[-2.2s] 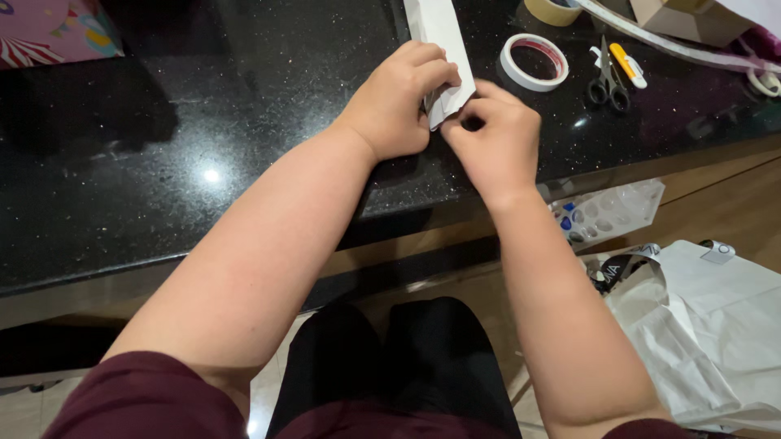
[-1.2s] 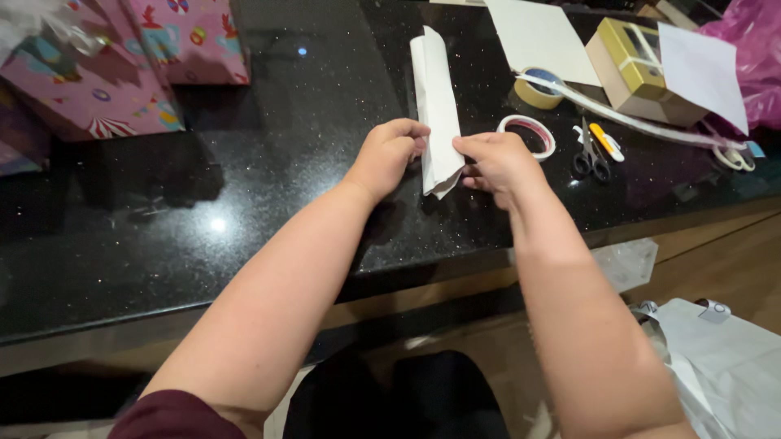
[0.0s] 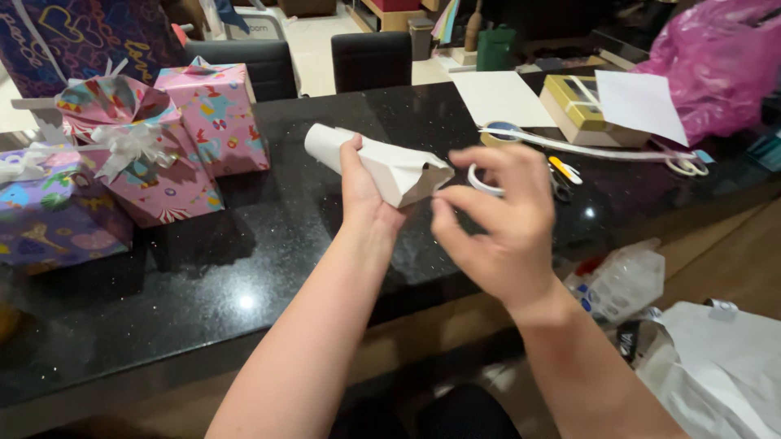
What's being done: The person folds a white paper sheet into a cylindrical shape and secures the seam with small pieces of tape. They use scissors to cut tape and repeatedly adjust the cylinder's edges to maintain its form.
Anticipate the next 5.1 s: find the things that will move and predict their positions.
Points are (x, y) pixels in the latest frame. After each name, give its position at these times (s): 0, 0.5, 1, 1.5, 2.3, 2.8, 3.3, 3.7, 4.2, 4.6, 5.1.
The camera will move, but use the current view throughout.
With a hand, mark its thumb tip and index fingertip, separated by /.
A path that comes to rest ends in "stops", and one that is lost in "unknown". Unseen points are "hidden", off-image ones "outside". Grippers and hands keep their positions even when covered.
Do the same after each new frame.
white paper-wrapped tube: (376, 161) (418, 180) (426, 180) (420, 185) (418, 184) (410, 175) (406, 120) (416, 65) (412, 61) (401, 53) (400, 48)
left hand: (355, 137)/(390, 139) (399, 139)/(432, 140) (408, 148)/(430, 154) (407, 155)/(425, 163) (408, 155)/(425, 161) (401, 149)/(420, 157) (395, 103)/(417, 115) (399, 64)/(430, 82) (391, 70)/(423, 88) (381, 61)/(419, 77) (380, 58)/(414, 75)
right hand: (443, 205)/(448, 197) (488, 233)/(505, 225) (496, 228)/(514, 233) (485, 226)/(503, 227) (481, 227)/(487, 221) (465, 211)/(473, 207) (459, 142)/(465, 135) (474, 46)/(478, 35) (482, 16)/(478, 10) (467, 15)/outside (475, 5)/outside

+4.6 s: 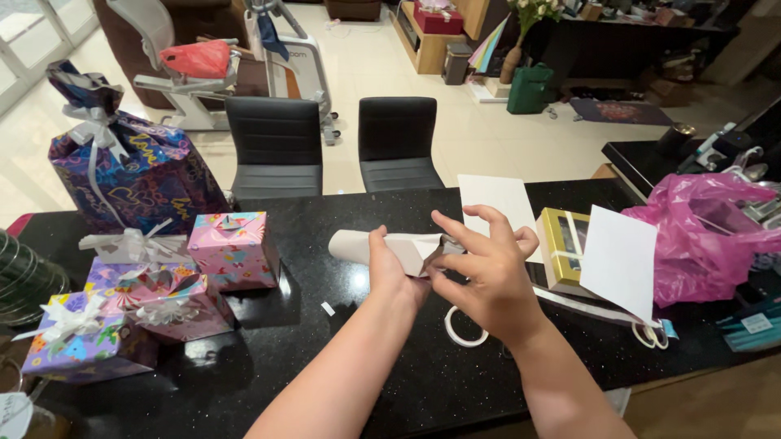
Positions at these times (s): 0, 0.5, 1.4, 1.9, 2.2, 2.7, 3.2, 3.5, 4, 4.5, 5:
white paper-wrapped tube: (390, 250) (391, 246) (396, 243) (396, 246) (411, 244) (450, 242) (444, 241) (427, 234) (415, 227) (412, 222) (407, 223)
left hand: (380, 226)/(414, 229) (380, 223)/(410, 224) (382, 222)/(406, 227) (382, 224)/(396, 231) (398, 225)/(412, 231) (429, 225)/(457, 230) (424, 225)/(451, 233) (406, 219)/(432, 222) (394, 216)/(418, 218) (392, 211)/(415, 219) (395, 205)/(415, 212)
right hand: (433, 277)/(436, 267) (441, 271)/(443, 262) (461, 253)/(465, 253) (503, 279)/(509, 282) (497, 280)/(494, 254) (479, 284)/(474, 238) (476, 281)/(470, 254) (465, 253)/(460, 242) (471, 261)/(462, 248) (468, 273)/(465, 238) (486, 276)/(483, 246)

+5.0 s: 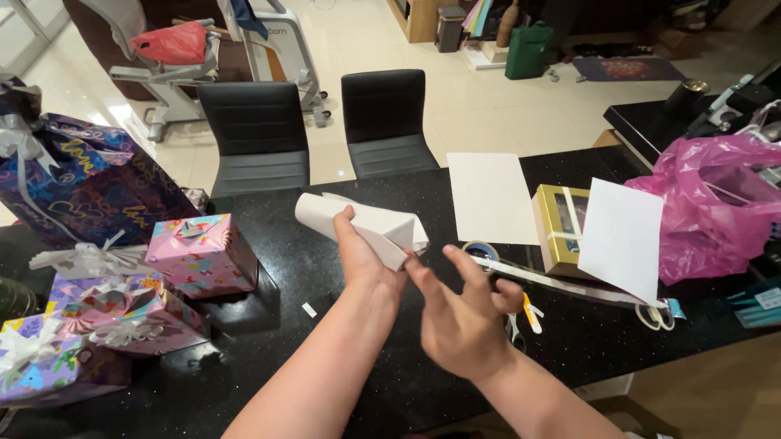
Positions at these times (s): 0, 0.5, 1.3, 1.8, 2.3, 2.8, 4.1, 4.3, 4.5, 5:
white paper-wrapped tube: (364, 224) (362, 220) (366, 216) (379, 220) (382, 221) (389, 228) stops
left hand: (346, 206)/(375, 211) (359, 207)/(389, 211) (361, 206)/(390, 203) (374, 211)/(402, 209) (377, 210)/(405, 209) (383, 213)/(414, 214) (383, 206)/(420, 214) (383, 212)/(409, 220) (379, 213)/(403, 216) (389, 211)/(415, 216)
right hand: (439, 288)/(424, 260) (411, 294)/(437, 265) (429, 265)/(442, 262) (446, 264)/(461, 237) (461, 262)/(462, 242) (454, 269)/(463, 236) (405, 294)/(447, 239) (422, 272)/(447, 240) (433, 263)/(444, 240) (438, 258)/(442, 250)

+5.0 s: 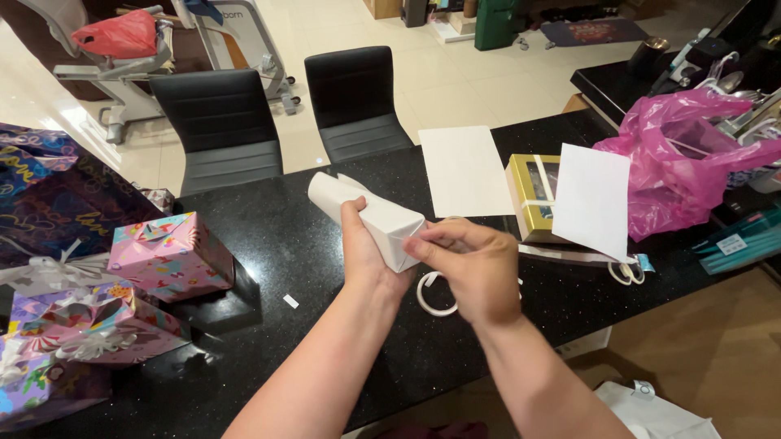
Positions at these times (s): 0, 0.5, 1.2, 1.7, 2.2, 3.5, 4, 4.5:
white paper-wrapped tube: (367, 216) (365, 216) (348, 267) (333, 269) (340, 261) stops
white tape roll: (438, 293) (438, 293) (438, 293) (438, 293) (438, 293) (434, 275) (432, 292) (435, 293)
black-handled scissors: (498, 303) (498, 303) (498, 303) (498, 303) (479, 263) (496, 273) (490, 283) (491, 284)
left hand: (362, 201)/(390, 204) (359, 198)/(385, 200) (353, 278)/(366, 286) (345, 289)/(350, 301) (406, 294)/(407, 268) (436, 275)/(442, 246) (435, 293)/(450, 267) (444, 295)/(461, 264)
right hand: (414, 244)/(417, 236) (413, 244)/(422, 218) (379, 329)/(389, 303) (372, 335)/(376, 311) (481, 302)/(482, 286) (502, 310)/(499, 291) (494, 324)/(484, 303) (494, 321)/(485, 303)

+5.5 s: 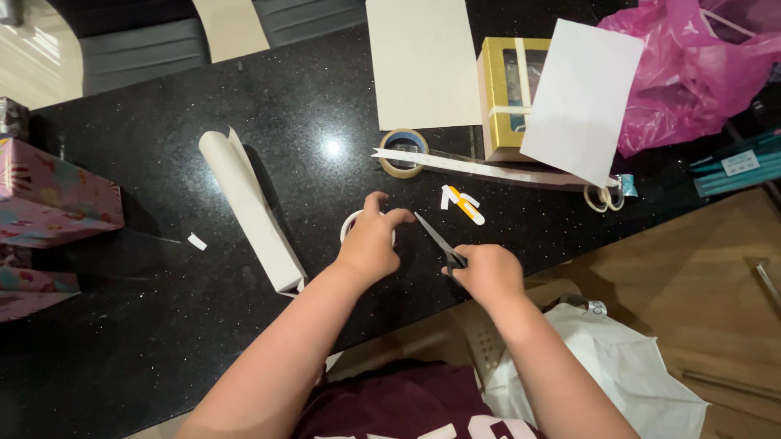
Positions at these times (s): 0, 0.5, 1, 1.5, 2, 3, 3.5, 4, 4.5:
white paper-wrapped tube: (253, 211) (253, 211) (253, 211) (246, 200) (245, 255) (241, 334) (253, 339) (244, 351) (244, 354)
small piece of white tape: (385, 225) (378, 228) (368, 260) (373, 269) (380, 274) (350, 317) (342, 322) stops
left hand: (388, 254)/(411, 220) (355, 262)/(374, 220) (280, 263)/(324, 220) (265, 260)/(313, 250) (301, 296)/(348, 273) (274, 359)/(336, 309) (267, 373)/(332, 322) (267, 379)/(333, 329) (267, 383)/(336, 334)
right hand: (444, 272)/(456, 259) (411, 243)/(408, 232) (371, 268)/(369, 266) (361, 289)/(371, 272) (371, 289)/(380, 277) (352, 326)/(346, 327) (343, 335)/(338, 334) (341, 336)/(339, 334) (341, 335)/(342, 344)

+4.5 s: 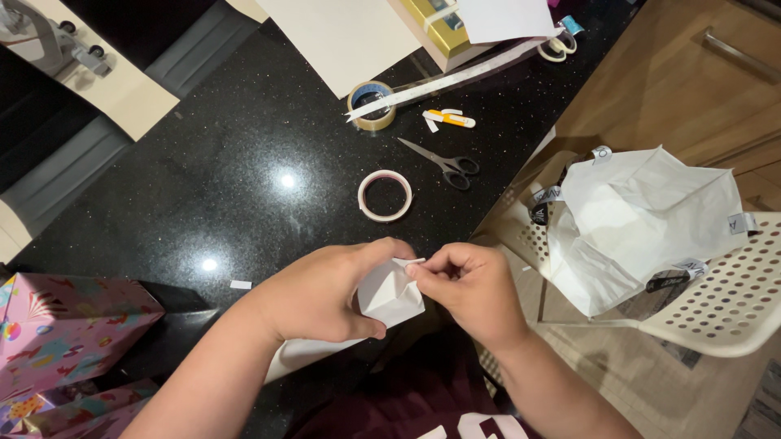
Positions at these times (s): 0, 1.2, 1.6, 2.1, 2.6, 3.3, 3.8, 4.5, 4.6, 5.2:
white paper-wrapped tube: (342, 329) (341, 334) (337, 335) (328, 345) (313, 342) (313, 351) (310, 355) (310, 356) (310, 355) (307, 339)
left hand: (378, 338)/(411, 264) (384, 344)/(417, 258) (377, 341)/(414, 264) (370, 344)/(410, 259) (364, 342)/(404, 262) (361, 356)/(413, 284) (361, 361)/(414, 287) (364, 365)/(416, 292) (363, 362)/(416, 291) (354, 347)/(410, 290)
right hand: (413, 271)/(419, 279) (417, 262)/(420, 257) (435, 269)/(421, 263) (425, 276)/(423, 259) (419, 285)/(414, 260) (421, 302)/(413, 273) (423, 306)/(420, 283) (427, 310)/(420, 284) (426, 308)/(421, 283) (417, 300)/(410, 274)

